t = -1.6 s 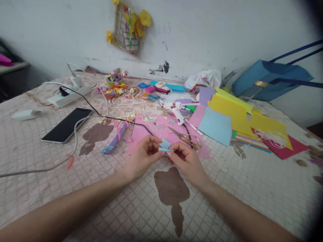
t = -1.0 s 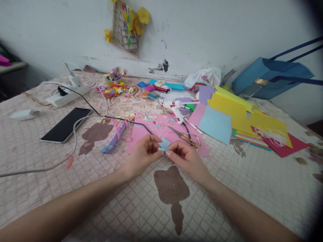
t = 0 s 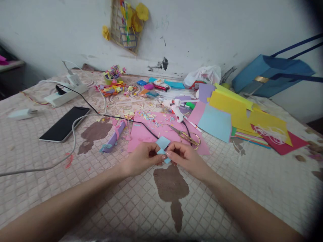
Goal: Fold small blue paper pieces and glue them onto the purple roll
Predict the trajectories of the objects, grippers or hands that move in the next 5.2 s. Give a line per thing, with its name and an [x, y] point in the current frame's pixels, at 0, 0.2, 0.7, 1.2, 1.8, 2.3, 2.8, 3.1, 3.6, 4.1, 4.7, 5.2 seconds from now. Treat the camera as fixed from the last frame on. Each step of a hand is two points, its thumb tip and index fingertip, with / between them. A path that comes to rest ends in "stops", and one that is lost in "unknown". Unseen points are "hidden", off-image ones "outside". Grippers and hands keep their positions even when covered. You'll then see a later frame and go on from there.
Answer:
small light blue paper square: [164, 155] [164, 155] [164, 151] [166, 150] [164, 150] [163, 155] [164, 153] [164, 153] [166, 152] [165, 148] [166, 146] [166, 145]
left hand: [168, 158]/[163, 161] [169, 159]/[165, 161] [170, 157]/[166, 158] [165, 144]/[163, 153] [165, 149]/[161, 151] [164, 147]/[159, 153] [166, 152]/[161, 158] [166, 152]/[160, 158] [167, 151]/[164, 153] [166, 149]/[164, 151] [160, 148]/[162, 147] [163, 149]/[163, 145]
right hand: [167, 152]/[169, 158] [166, 153]/[169, 158] [167, 150]/[170, 156] [171, 148]/[171, 154] [171, 146]/[170, 154] [166, 152]/[169, 161] [166, 151]/[170, 158] [165, 152]/[169, 159] [168, 154]/[172, 159] [166, 152]/[170, 158] [173, 147]/[171, 146] [174, 149]/[170, 145]

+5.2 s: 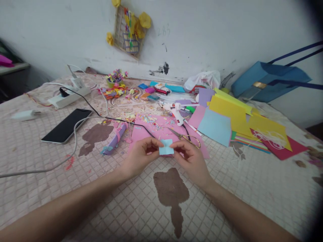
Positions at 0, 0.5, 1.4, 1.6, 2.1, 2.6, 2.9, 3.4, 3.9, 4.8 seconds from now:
small light blue paper square: [167, 148] [167, 148] [165, 148] [165, 149] [165, 149] [164, 150] [163, 152] stops
left hand: [164, 152]/[164, 149] [167, 153]/[164, 153] [166, 151]/[159, 151] [166, 151]/[159, 152] [166, 151]/[160, 145] [166, 152]/[161, 146] [166, 154]/[163, 146] [169, 157]/[166, 152] [168, 153]/[164, 159] [170, 161]/[164, 166]
right hand: [174, 152]/[171, 148] [172, 150]/[174, 152] [169, 150]/[173, 154] [169, 150]/[173, 152] [169, 151]/[172, 146] [167, 151]/[169, 155] [167, 154]/[168, 156] [170, 154]/[172, 159] [168, 155]/[173, 160] [168, 152]/[171, 159]

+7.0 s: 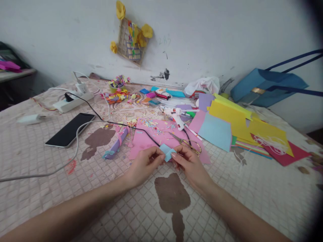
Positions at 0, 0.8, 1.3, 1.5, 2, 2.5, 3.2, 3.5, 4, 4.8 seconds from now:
left hand: [166, 157]/[165, 161] [168, 157]/[167, 158] [168, 157]/[165, 155] [167, 157]/[165, 154] [168, 158]/[165, 154] [165, 155]/[163, 149] stops

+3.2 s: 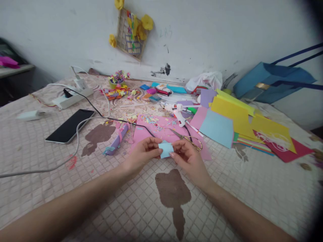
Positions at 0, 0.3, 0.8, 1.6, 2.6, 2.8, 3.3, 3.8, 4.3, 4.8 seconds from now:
small light blue paper square: [166, 150] [165, 154] [166, 153] [165, 152] [164, 157] [164, 158] [165, 157] [165, 158] stops
left hand: [165, 151]/[162, 143] [166, 152]/[164, 145] [166, 151]/[163, 145] [165, 149]/[163, 145] [166, 153]/[165, 145] [167, 154]/[165, 145] [166, 157]/[168, 145] [167, 158]/[167, 146] [167, 159]/[166, 152] [166, 157]/[167, 154]
right hand: [172, 153]/[172, 147] [172, 153]/[172, 150] [171, 154]/[170, 150] [171, 155]/[168, 154] [171, 157]/[166, 154] [171, 157]/[164, 154] [173, 157]/[166, 156] [172, 155]/[168, 157] [170, 157]/[168, 159] [170, 156]/[170, 159]

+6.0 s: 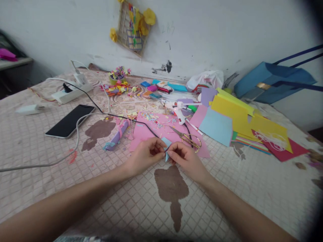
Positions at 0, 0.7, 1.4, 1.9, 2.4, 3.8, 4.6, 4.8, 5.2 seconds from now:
left hand: [166, 154]/[167, 150] [170, 156]/[168, 151] [169, 152]/[165, 156] [167, 148]/[164, 156] [167, 150]/[163, 156] [170, 151]/[165, 158] [173, 158]/[166, 159] [171, 154]/[166, 155] [167, 146]/[163, 155]

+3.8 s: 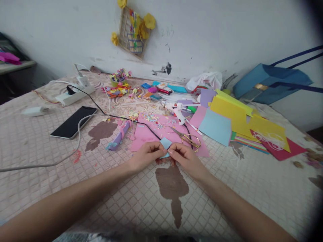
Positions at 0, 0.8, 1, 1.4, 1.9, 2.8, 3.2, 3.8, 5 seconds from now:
left hand: [169, 150]/[165, 158] [172, 157]/[166, 158] [171, 154]/[166, 154] [167, 146]/[163, 154] [171, 152]/[165, 159] [171, 155]/[166, 159] [171, 156]/[165, 160] [171, 152]/[165, 157] [172, 158]/[166, 158]

